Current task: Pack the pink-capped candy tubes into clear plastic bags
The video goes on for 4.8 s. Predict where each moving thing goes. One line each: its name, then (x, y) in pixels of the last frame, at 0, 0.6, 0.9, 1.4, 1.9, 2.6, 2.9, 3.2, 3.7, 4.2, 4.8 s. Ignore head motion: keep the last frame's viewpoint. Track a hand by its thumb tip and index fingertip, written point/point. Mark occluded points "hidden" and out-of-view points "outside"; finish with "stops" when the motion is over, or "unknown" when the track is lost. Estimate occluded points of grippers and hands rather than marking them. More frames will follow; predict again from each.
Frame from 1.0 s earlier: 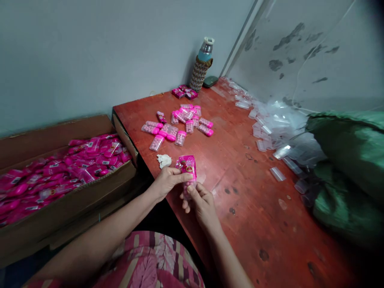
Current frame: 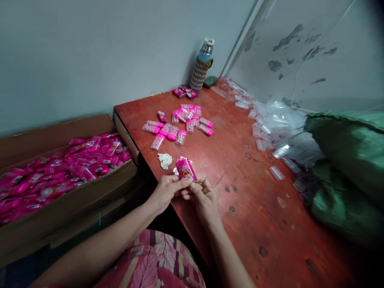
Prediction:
pink-capped candy tube: (206, 130) (206, 130) (206, 130) (206, 130) (206, 130) (200, 136) (203, 153) (203, 154) (210, 155) (188, 170) (187, 172)
pink printed plastic sleeve: hidden (184, 167) (184, 167) (183, 167) (188, 164) (174, 158) (173, 152) (172, 157) (167, 155) (178, 156) (181, 156)
pink-capped candy tube: (206, 122) (206, 122) (206, 122) (206, 122) (206, 122) (213, 146) (216, 158) (225, 158) stops
left hand: (190, 180)/(191, 185) (184, 172)/(186, 165) (183, 169)/(185, 168) (183, 170)/(188, 167) (189, 168)/(191, 170) (179, 157)/(176, 163) (173, 152)/(173, 156) (175, 156)/(174, 157) (168, 153)/(167, 154) (178, 155)/(177, 156) (183, 157)/(183, 159)
right hand: (191, 185)/(193, 182) (194, 182)/(192, 187) (193, 179)/(192, 184) (195, 175)/(193, 179) (194, 164)/(196, 159) (202, 139)/(198, 132) (221, 149)/(221, 144) (200, 153)/(209, 155) (211, 159)/(211, 162) (190, 177)/(188, 177) (190, 178)/(186, 179)

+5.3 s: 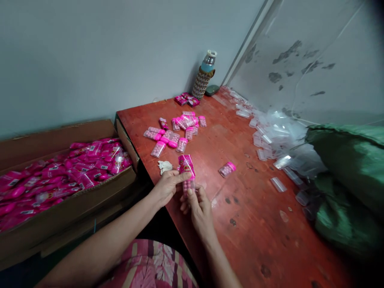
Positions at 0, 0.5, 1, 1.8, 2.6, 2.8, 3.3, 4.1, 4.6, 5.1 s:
pink printed plastic sleeve: (186, 166) (187, 170) (187, 174) hidden hidden hidden hidden hidden hidden hidden
pink-capped candy tube: (227, 169) (227, 169) (227, 169) (227, 169) (227, 169) (230, 169) (211, 177) (192, 189) (191, 190) (189, 190)
left hand: (192, 174)/(190, 179) (192, 178)/(191, 187) (192, 184)/(192, 191) (186, 179)/(190, 177) unknown
right hand: (190, 189)/(187, 188) (192, 188)/(188, 190) (192, 188)/(194, 187) (197, 184)/(195, 190) (210, 173)/(211, 170) (226, 166)/(232, 172) (211, 179)/(209, 181) (188, 195)/(189, 195) (188, 195)/(188, 200) (187, 195)/(186, 202)

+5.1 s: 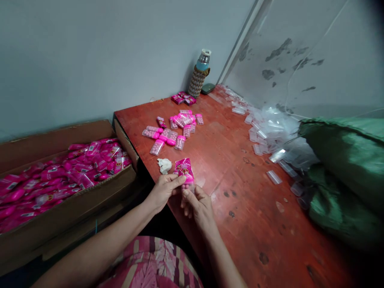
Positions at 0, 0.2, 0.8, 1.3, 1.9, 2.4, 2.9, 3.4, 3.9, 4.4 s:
pink-capped candy tube: (188, 185) (186, 184) (186, 187) (185, 201) (186, 196) (185, 181) (184, 181) (183, 181) (184, 183) (182, 180)
pink printed plastic sleeve: (184, 170) (182, 169) (182, 170) (192, 184) (189, 174) (181, 164) (179, 165) (178, 168) (179, 171) (180, 177)
left hand: (187, 177)/(188, 185) (186, 176)/(187, 181) (188, 179)/(187, 187) (195, 193)/(192, 201) (191, 182)/(190, 188) (182, 170)/(184, 177) (186, 175)/(183, 180) (185, 176)/(183, 182) (185, 177)/(185, 180) (187, 188)/(189, 197)
right hand: (186, 189)/(186, 196) (184, 190)/(184, 194) (188, 188)/(185, 196) (195, 169)/(196, 178) (199, 175)/(196, 180) (186, 191)/(186, 189) (185, 191)/(186, 191) (184, 190)/(185, 192) (184, 192)/(185, 192) (187, 188)/(192, 184)

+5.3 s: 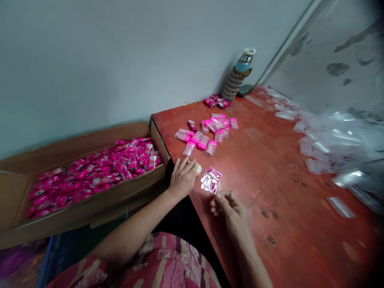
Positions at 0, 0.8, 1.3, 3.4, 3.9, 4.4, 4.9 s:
pink-capped candy tube: (211, 147) (211, 147) (211, 147) (208, 178) (208, 177) (163, 149) hidden
pink printed plastic sleeve: (211, 179) (222, 180) (209, 178) (204, 164) (205, 168) (163, 147) hidden
left hand: (198, 174)/(201, 165) (216, 185)/(222, 177) (209, 177)/(211, 183) (211, 174)/(208, 180) (210, 177)/(209, 182) (160, 156)/(178, 161) (213, 181)/(216, 176)
right hand: (218, 194)/(218, 199) (229, 185)/(233, 180) (220, 166)/(223, 164) (208, 187)/(210, 187) (209, 188)/(211, 183) (217, 185)/(218, 184) (227, 187)/(225, 192)

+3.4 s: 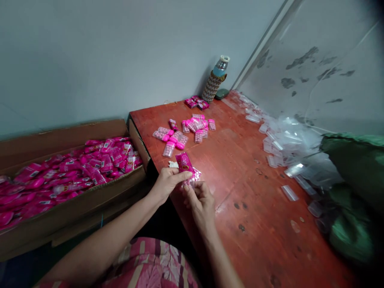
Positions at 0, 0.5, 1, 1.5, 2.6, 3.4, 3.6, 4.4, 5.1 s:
pink-capped candy tube: (188, 178) (188, 178) (140, 150) hidden hidden hidden hidden hidden hidden
pink printed plastic sleeve: (184, 164) (185, 168) (140, 148) hidden hidden hidden hidden hidden hidden
pink-capped candy tube: (169, 149) (169, 149) (169, 149) (169, 149) (168, 145) (173, 174) (174, 175) (173, 172) (172, 167)
pink printed plastic sleeve: hidden hidden (193, 177) (193, 177) (152, 170) (158, 160) (163, 163) (167, 159) (171, 165)
left hand: (191, 173)/(188, 180) (189, 177)/(188, 182) (137, 158)/(157, 162) (193, 180)/(195, 175) (154, 166)/(152, 171) (159, 158)/(159, 160) (162, 158)/(163, 161) (172, 166)/(170, 174) (176, 172)/(174, 180)
right hand: (188, 187)/(190, 187) (188, 188)/(190, 183) (196, 184)/(198, 183) (205, 185)/(204, 190) (162, 148)/(170, 148) (170, 178)/(171, 181) (171, 178)/(172, 182) (169, 177)/(170, 180) (176, 178)/(179, 175)

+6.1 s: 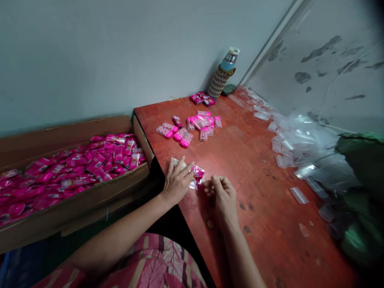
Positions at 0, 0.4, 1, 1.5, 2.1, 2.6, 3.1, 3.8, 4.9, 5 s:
pink-capped candy tube: (204, 134) (204, 134) (204, 130) (202, 164) (193, 176) (193, 174) (195, 168) (165, 156) hidden hidden
pink printed plastic sleeve: (197, 175) (197, 168) (174, 165) (176, 154) (188, 160) (190, 159) (195, 163) (164, 155) hidden hidden
left hand: (193, 177)/(197, 174) (197, 177)/(198, 164) (178, 165)/(177, 172) (176, 152)/(176, 155) (187, 158)/(187, 162) (196, 166)/(193, 171) (200, 173)/(199, 178) (166, 162)/(169, 164) (197, 179)/(201, 175) (197, 179)/(202, 176)
right hand: (214, 177)/(211, 182) (205, 172)/(210, 166) (200, 131)/(205, 131) (203, 165)/(204, 166) (194, 180)/(195, 180) (192, 181)/(195, 179) (194, 179)/(198, 179) (193, 178)/(196, 180) (210, 181)/(208, 185) (210, 180)/(208, 181)

